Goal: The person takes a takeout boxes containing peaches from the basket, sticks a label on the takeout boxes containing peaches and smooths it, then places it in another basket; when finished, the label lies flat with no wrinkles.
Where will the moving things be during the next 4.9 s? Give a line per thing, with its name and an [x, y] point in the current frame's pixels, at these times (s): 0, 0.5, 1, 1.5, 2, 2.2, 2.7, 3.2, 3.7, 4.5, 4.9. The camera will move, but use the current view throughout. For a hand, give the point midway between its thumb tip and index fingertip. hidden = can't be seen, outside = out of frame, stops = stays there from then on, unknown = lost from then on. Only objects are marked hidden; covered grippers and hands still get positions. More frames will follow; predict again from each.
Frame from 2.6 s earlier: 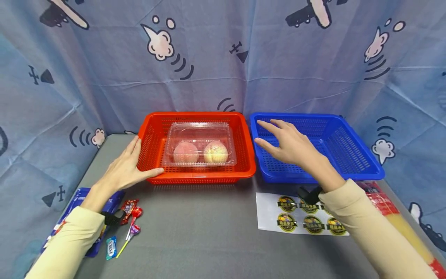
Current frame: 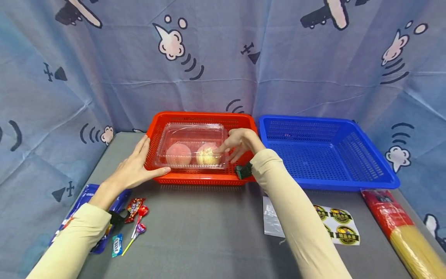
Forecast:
clear plastic takeout box with two peaches: [192, 146] [191, 142] [189, 141] [190, 137] [195, 125] [196, 126] [209, 154] [219, 184] [216, 213] [220, 227] [216, 222]
right hand: [230, 143] [223, 138] [222, 131] [226, 129] [240, 122] [245, 125] [260, 155] [275, 183] [270, 206] [267, 219] [262, 212]

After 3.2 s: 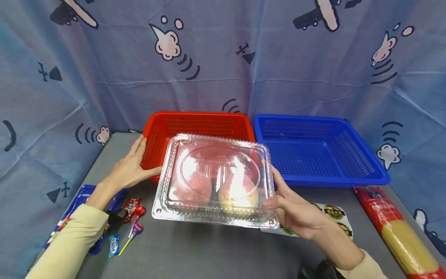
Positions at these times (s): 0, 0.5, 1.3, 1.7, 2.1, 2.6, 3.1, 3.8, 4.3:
clear plastic takeout box with two peaches: [215, 181] [213, 210] [217, 224] [212, 219] stops
left hand: [163, 151] [163, 150] [163, 150] [163, 150] [163, 150] [168, 162] [187, 200] [200, 214] [202, 213]
right hand: [270, 180] [266, 203] [263, 216] [258, 210] [257, 211] [261, 207] [286, 199] [289, 222] [290, 223]

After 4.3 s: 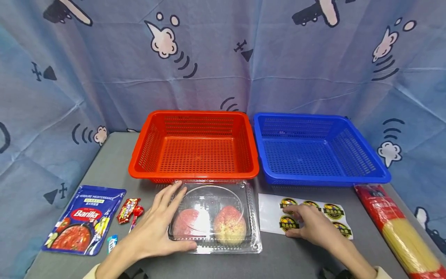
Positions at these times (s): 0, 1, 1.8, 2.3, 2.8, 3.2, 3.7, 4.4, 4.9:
round black and yellow label sticker: [289, 225] [289, 225] [289, 224] [287, 224] [285, 223] [284, 213] [276, 197] [232, 192] [215, 200]
right hand: [289, 222] [290, 226] [294, 227] [294, 227] [290, 223] [288, 215] [280, 199] [239, 194] [223, 199]

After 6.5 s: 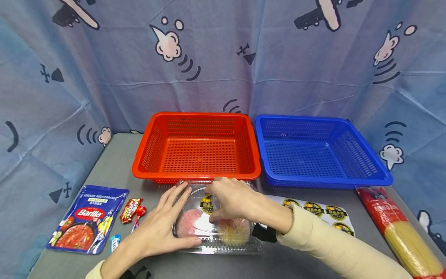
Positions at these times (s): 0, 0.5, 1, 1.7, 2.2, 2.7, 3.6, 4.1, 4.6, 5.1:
right hand: [215, 207] [208, 207] [210, 210] [207, 212] [209, 210] [208, 208] [218, 209] [225, 211] [228, 212] [239, 214]

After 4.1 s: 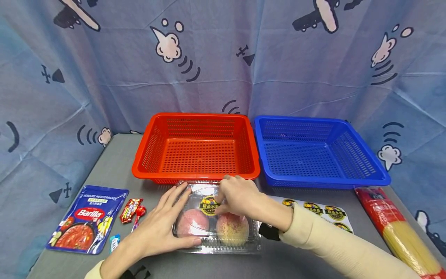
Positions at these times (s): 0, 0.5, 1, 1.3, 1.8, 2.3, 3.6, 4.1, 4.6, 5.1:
clear plastic takeout box with two peaches: [213, 217] [213, 217] [213, 217] [213, 217] [213, 218] [213, 218] [213, 217] [214, 218] [217, 223] [234, 219]
round black and yellow label sticker: [210, 205] [210, 206] [210, 206] [210, 206] [210, 205] [211, 205] [210, 205] [210, 206] [215, 211] [231, 205]
right hand: [224, 211] [228, 212] [238, 214] [238, 215] [230, 209] [233, 207] [361, 157] [376, 166] stops

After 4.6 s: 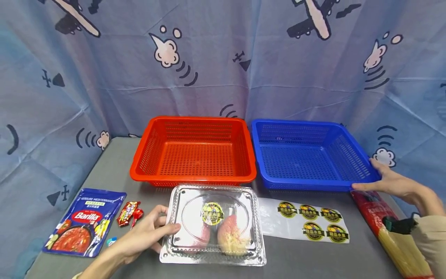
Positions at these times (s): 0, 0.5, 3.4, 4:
clear plastic takeout box with two peaches: [213, 225] [231, 220] [301, 154] [300, 155]
round black and yellow label sticker: [212, 213] [227, 207] [301, 145] [296, 147]
left hand: [185, 220] [197, 213] [291, 154] [289, 150]

